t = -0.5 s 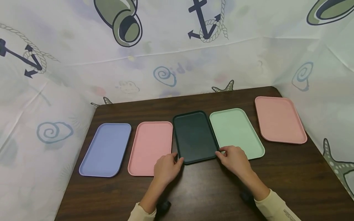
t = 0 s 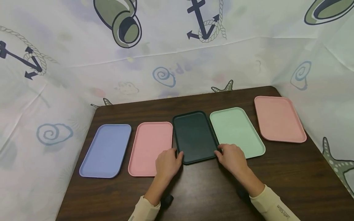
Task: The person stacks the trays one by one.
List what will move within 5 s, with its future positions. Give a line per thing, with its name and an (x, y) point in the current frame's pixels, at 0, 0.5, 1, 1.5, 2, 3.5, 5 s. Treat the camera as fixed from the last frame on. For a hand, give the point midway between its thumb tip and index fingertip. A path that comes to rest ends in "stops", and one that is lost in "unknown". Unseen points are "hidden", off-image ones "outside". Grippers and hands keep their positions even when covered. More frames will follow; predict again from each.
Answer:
dark green tray: (195, 137) (195, 137) (194, 136) (193, 130) (194, 130) (197, 128) (197, 128)
left hand: (175, 151) (175, 153) (173, 151) (172, 146) (172, 143) (162, 150) (126, 166)
right hand: (212, 150) (212, 149) (212, 150) (209, 143) (209, 146) (202, 145) (165, 170)

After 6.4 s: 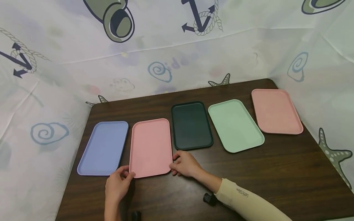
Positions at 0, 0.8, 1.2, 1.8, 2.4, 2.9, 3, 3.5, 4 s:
pink tray: (151, 147) (172, 132) (187, 127) (193, 125) stops
left hand: (128, 169) (149, 153) (165, 147) (172, 143) (173, 144) (172, 144) (172, 144) (174, 146) (172, 143)
right hand: (167, 163) (188, 148) (203, 143) (208, 138) (208, 136) (208, 136) (208, 136) (208, 136) (222, 134)

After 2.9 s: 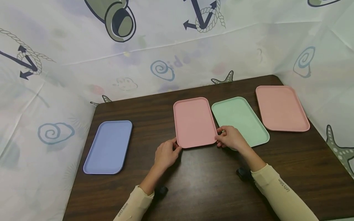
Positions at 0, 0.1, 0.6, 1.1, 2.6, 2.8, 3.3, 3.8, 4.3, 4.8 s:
light green tray: (240, 122) (240, 122) (240, 122) (240, 122) (240, 123) (240, 123) (242, 125) (245, 127) (244, 120) (227, 119)
left hand: (175, 143) (176, 143) (177, 144) (175, 142) (228, 146) (229, 148) (225, 145) (225, 146) (221, 142) (204, 141)
right hand: (211, 134) (211, 134) (211, 134) (225, 132) (263, 135) (263, 136) (265, 140) (268, 142) (268, 141) (249, 139)

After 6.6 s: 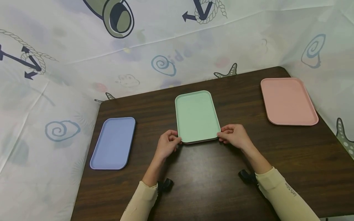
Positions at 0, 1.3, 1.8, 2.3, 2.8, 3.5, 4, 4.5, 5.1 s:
blue tray: (113, 143) (113, 143) (113, 143) (113, 143) (113, 143) (113, 142) (114, 143) (123, 145) (127, 147)
left hand: (176, 137) (177, 136) (175, 139) (146, 147) (91, 159) (86, 157) (89, 163) (102, 170) (110, 173)
right hand: (214, 133) (215, 133) (215, 133) (200, 139) (164, 156) (142, 159) (142, 162) (141, 157) (145, 152)

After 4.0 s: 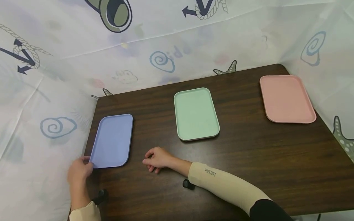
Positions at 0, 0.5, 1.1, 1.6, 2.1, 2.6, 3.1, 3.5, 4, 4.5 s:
blue tray: (112, 141) (120, 143) (124, 145) (126, 146) (136, 136) (166, 122) (190, 114) (195, 113) stops
left hand: (86, 160) (99, 168) (108, 171) (111, 173) (122, 165) (147, 149) (168, 137) (173, 133) (173, 130) (174, 129)
right hand: (139, 160) (139, 155) (143, 150) (146, 151) (157, 145) (187, 139) (207, 132) (211, 131) (211, 128) (212, 126)

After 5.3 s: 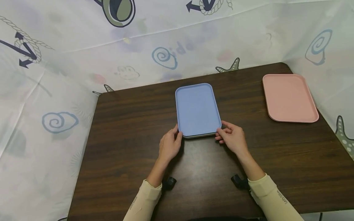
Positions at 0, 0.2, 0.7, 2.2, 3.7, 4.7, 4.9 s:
salmon pink tray: (290, 98) (290, 98) (290, 98) (290, 97) (287, 99) (264, 90) (258, 88)
left hand: (176, 127) (176, 128) (175, 131) (260, 125) (262, 115) (239, 115) (233, 116)
right hand: (214, 125) (214, 125) (222, 127) (313, 115) (305, 117) (287, 110) (281, 111)

